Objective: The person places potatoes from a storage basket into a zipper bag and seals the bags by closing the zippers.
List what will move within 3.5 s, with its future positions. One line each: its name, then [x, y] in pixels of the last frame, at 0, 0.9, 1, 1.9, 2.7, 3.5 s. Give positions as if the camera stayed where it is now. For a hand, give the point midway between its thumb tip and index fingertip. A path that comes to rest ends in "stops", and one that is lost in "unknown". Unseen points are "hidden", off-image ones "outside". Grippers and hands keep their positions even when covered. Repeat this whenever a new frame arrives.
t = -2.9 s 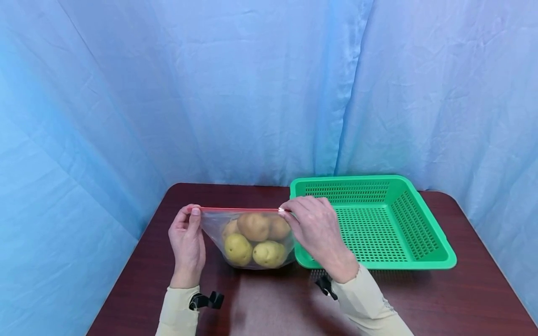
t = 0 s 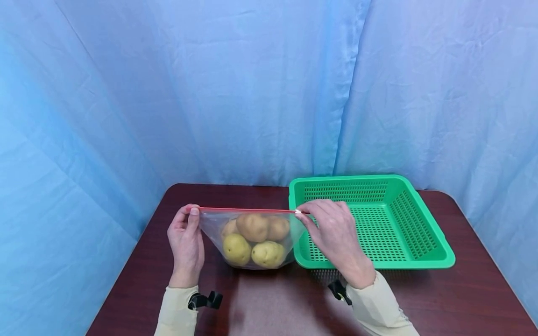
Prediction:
left hand: [204, 206] [203, 207] [202, 207] [202, 207] [220, 222] [220, 217]

